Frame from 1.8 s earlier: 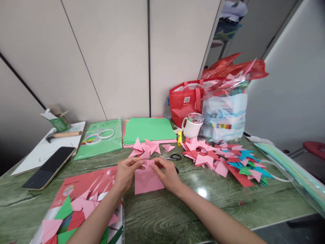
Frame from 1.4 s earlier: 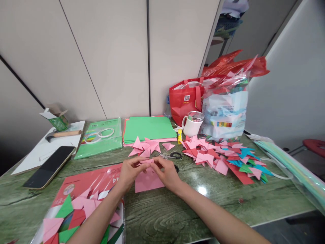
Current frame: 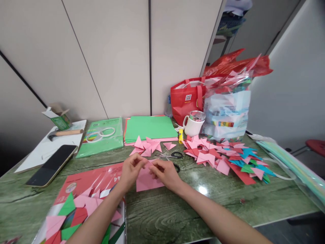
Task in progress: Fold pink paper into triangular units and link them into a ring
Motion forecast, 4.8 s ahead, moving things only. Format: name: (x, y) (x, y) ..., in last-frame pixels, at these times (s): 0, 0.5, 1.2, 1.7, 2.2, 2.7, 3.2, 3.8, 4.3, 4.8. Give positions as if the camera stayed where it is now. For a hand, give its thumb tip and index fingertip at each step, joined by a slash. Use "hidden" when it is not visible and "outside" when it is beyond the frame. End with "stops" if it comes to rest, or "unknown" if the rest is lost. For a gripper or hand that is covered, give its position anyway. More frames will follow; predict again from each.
small folded pink paper triangle: (148, 165) (161, 146) (156, 146) stops
pink square paper sheet: (150, 178) (150, 178) (150, 175) (149, 177) (149, 177) (156, 171) (150, 164) (138, 150) (140, 149) (148, 155)
black-handled scissors: (173, 159) (173, 159) (173, 159) (173, 159) (173, 159) (173, 159) (170, 161) (168, 164) (164, 153) (170, 150)
left hand: (147, 161)/(145, 165) (150, 166)/(146, 157) (150, 175)/(151, 156) (144, 164)/(142, 151) (146, 166)/(141, 153) (140, 152)/(145, 156) (150, 168)/(151, 164) (143, 156)/(143, 153) (143, 155)/(144, 159) (152, 162)/(149, 175)
right hand: (150, 167)/(150, 172) (164, 151)/(162, 151) (157, 166)/(153, 159) (153, 174)/(155, 165) (152, 173)/(155, 164) (160, 159)/(158, 162) (163, 156)/(156, 153) (178, 165)/(168, 159) (158, 157)/(160, 149) (162, 154)/(166, 147)

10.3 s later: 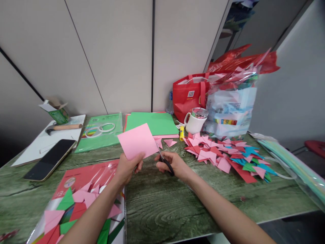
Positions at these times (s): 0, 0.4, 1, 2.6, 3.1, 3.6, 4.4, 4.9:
pink square paper sheet: (138, 142) (138, 142) (142, 145) (126, 140) (128, 139) (137, 145) (153, 155) (153, 156)
black-handled scissors: (164, 161) (164, 161) (165, 160) (165, 166) (168, 170) stops
left hand: (145, 153)/(140, 167) (145, 153)/(140, 166) (149, 156)/(143, 169) (136, 146)/(138, 157) (139, 148)/(141, 157) unknown
right hand: (156, 165)/(156, 161) (156, 164)/(158, 164) (156, 163)/(156, 161) (172, 168)/(164, 166) unknown

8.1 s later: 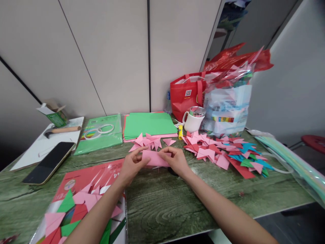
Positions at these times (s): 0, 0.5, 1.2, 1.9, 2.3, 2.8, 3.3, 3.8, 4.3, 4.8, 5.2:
pink square paper sheet: (155, 159) (155, 159) (156, 156) (156, 161) (155, 155) (156, 156) (153, 152) (151, 151) (155, 155) (152, 154) (151, 154)
left hand: (151, 159)/(150, 149) (154, 162)/(153, 158) (152, 158)/(153, 156) (152, 163)/(157, 158) (149, 159)/(153, 153) (149, 160)/(153, 153) (146, 156)/(148, 149) (145, 156)/(146, 148) (150, 159)/(152, 151) (150, 161)/(151, 149) (150, 161)/(149, 148)
right hand: (159, 154)/(159, 156) (159, 153)/(159, 155) (161, 151)/(161, 153) (158, 155)/(158, 156) (155, 165)/(157, 146) (156, 164)/(155, 157) (159, 159)/(159, 153) (160, 155)/(159, 153) (154, 163)/(159, 143) (159, 159)/(161, 142) (161, 158)/(160, 143)

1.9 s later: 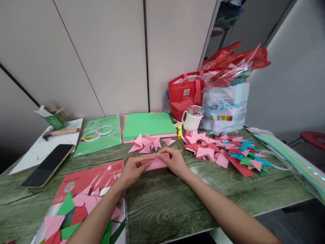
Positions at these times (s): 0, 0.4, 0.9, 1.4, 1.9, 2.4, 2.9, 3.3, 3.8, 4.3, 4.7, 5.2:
pink square paper sheet: (155, 161) (155, 156) (155, 157) (152, 153) (150, 151) (154, 156) (152, 154) (151, 154) (151, 151) (152, 158) stops
left hand: (152, 164)/(157, 158) (149, 160)/(152, 154) (149, 160)/(152, 153) (146, 157)/(147, 150) (145, 157)/(145, 148) (149, 160)/(152, 152) (149, 162)/(150, 150) (149, 162)/(148, 148) (146, 157)/(144, 142) (144, 155)/(143, 145) (147, 156)/(139, 140) (151, 159)/(144, 141)
right hand: (157, 155)/(157, 156) (154, 166)/(156, 147) (155, 164)/(155, 158) (158, 159)/(159, 153) (159, 155)/(159, 153) (153, 164)/(158, 143) (158, 159)/(160, 142) (160, 158)/(159, 143) (162, 157)/(159, 142) (160, 150)/(157, 159) (154, 163)/(153, 157) (152, 165)/(152, 154)

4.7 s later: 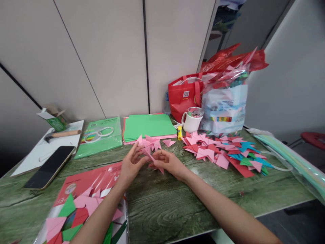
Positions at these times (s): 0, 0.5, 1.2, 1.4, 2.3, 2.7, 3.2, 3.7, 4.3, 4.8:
left hand: (147, 157)/(140, 141) (151, 160)/(144, 143) (149, 159)/(149, 152) (149, 160)/(149, 157) (150, 161)/(150, 155) (147, 163)/(147, 142) (149, 158)/(149, 161) (150, 160)/(148, 148) (150, 160)/(150, 153) (151, 162)/(151, 156)
right hand: (155, 164)/(154, 158) (153, 166)/(153, 155) (156, 158)/(154, 156) (157, 157)/(154, 156) (154, 167)/(153, 164) (158, 156)/(159, 160) (156, 160)/(157, 159) (157, 159)/(157, 152) (157, 158)/(156, 154) (156, 162)/(155, 157)

